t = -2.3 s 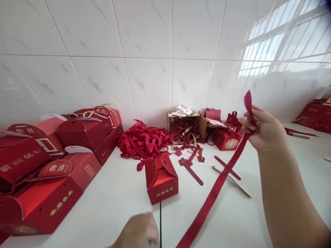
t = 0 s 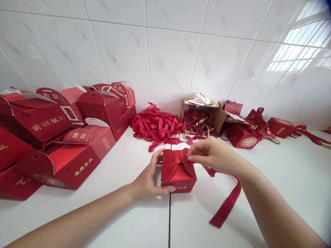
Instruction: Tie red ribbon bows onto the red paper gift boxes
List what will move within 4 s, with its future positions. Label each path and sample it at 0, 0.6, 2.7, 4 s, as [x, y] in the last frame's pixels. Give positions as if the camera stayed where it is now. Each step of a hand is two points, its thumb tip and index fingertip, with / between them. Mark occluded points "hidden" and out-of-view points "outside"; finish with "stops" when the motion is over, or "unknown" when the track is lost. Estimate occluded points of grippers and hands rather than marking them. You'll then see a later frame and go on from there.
small red gift box with gold lettering: [178, 172] [178, 172] [179, 179] [179, 182]
red satin ribbon: [236, 189] [234, 193] [217, 173] [202, 187]
left hand: [173, 189]/[167, 150] [174, 190]/[167, 149] [173, 199]/[169, 152] [163, 182]/[168, 153]
right hand: [190, 158]/[189, 163] [190, 159]/[186, 163] [227, 144]/[226, 154] [182, 164]/[182, 171]

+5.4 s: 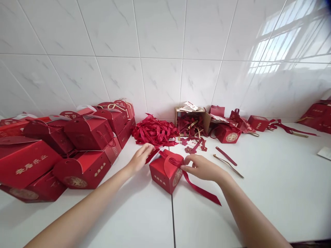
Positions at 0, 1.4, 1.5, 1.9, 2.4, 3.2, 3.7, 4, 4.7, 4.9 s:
small red gift box with gold lettering: [167, 172] [175, 180] [175, 180] [175, 182] [170, 186] [167, 185] stops
red satin ribbon: [182, 169] [172, 165] [171, 165] [174, 163] [171, 165] [172, 145] [167, 145] [167, 142] [171, 168] [171, 170]
left hand: [153, 148]/[154, 153] [140, 169]/[143, 162] [137, 168]/[140, 164] [131, 159]/[133, 153] [148, 122]/[152, 121] [172, 127]/[168, 141] [151, 133]/[154, 130] [156, 135]/[162, 131] [149, 164]/[146, 163] [162, 169]/[157, 167]
right hand: [182, 167]/[184, 169] [208, 150]/[202, 152] [209, 150]/[206, 150] [222, 143]/[218, 143] [192, 124]/[190, 123] [168, 129]/[168, 137] [181, 138]/[164, 139] [182, 140]/[166, 136] [191, 161]/[192, 163] [177, 167]/[182, 166]

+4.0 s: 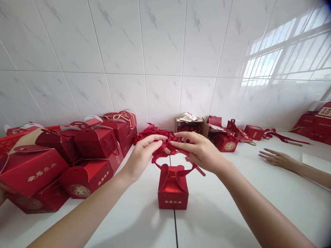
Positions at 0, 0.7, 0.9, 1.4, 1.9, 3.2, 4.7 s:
small red gift box with gold lettering: [173, 189] [173, 189] [172, 188] [171, 187] [173, 189] [173, 191] [251, 143]
red satin ribbon: [170, 150] [173, 176] [172, 178] [170, 177] [170, 175] [173, 174] [248, 132]
left hand: [163, 143]/[167, 139] [154, 171]/[151, 170] [167, 176]/[161, 174] [156, 172]/[155, 177] [164, 176]/[167, 184] [165, 174]/[167, 179] [111, 146]/[97, 135]
right hand: [185, 147]/[171, 144] [193, 168]/[194, 170] [180, 173]/[185, 173] [192, 165]/[198, 172] [192, 170]/[191, 176] [184, 184]/[185, 181] [222, 146]/[234, 141]

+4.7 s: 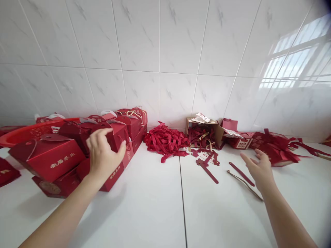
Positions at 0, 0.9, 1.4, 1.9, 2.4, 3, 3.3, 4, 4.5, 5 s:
red gift box with cord handle: [111, 136] [161, 170] [164, 178] [166, 179] [167, 179] [174, 178] [175, 178] [179, 183] stops
red satin ribbon: hidden hidden [182, 143] [207, 130] [263, 193] [215, 202] [213, 199] [213, 200] [213, 200] [210, 203]
red satin ribbon: hidden hidden hidden [190, 156] [217, 178] stops
left hand: [125, 141]/[113, 129] [158, 169]/[148, 148] [157, 188]/[157, 155] [160, 188]/[158, 155] [160, 176]/[159, 152] [172, 166]/[177, 164] [172, 167]/[178, 164] [173, 171]/[179, 171] [173, 171]/[180, 169] [177, 165]/[182, 164]
right hand: [241, 152]/[254, 148] [176, 155]/[176, 151] [188, 142]/[186, 139] [233, 116]/[234, 113] [244, 126]/[238, 123] [187, 164]/[180, 156] [191, 165]/[180, 155] [194, 166]/[185, 160] [193, 169]/[184, 161] [190, 171]/[181, 159]

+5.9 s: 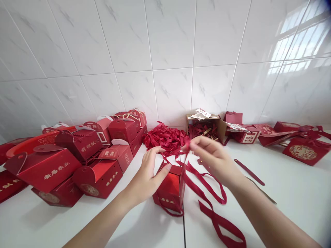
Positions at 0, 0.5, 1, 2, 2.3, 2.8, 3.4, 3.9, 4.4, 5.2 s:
red gift box with cord handle: [170, 189] [169, 188] [173, 196] [175, 199] [174, 199] [174, 199] [176, 197] [173, 195] stops
red satin ribbon: [208, 205] [189, 197] [187, 198] [189, 198] [188, 199] [189, 198] [185, 180] [189, 180] [179, 176] [174, 174]
left hand: [168, 163]/[167, 153] [168, 166]/[168, 158] [162, 188]/[167, 160] [157, 169]/[160, 174] [159, 172]/[163, 172] [161, 172]/[161, 178] [165, 173]/[160, 178] [155, 175]/[150, 177] [155, 183]/[156, 189] [138, 173]/[143, 167]
right hand: [193, 146]/[190, 153] [182, 158]/[185, 167] [168, 174]/[168, 181] [167, 175]/[165, 182] [167, 176]/[164, 181] [169, 171]/[168, 171] [186, 180]/[196, 187] [202, 177]/[211, 183] [194, 196]/[193, 191] [208, 181]/[211, 183]

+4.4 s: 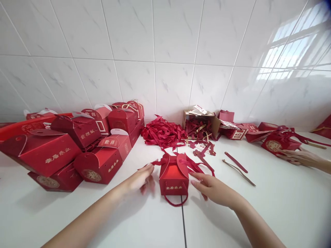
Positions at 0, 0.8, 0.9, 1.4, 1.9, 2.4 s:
left hand: [157, 168]/[158, 174] [140, 159]/[145, 155] [136, 153]/[140, 149] [154, 120]/[154, 116] [157, 107]/[161, 108] [166, 102]/[170, 101]
right hand: [192, 178]/[190, 176] [204, 166]/[206, 169] [208, 161]/[210, 164] [220, 121]/[221, 122] [206, 112]/[203, 117] [201, 108]/[198, 110]

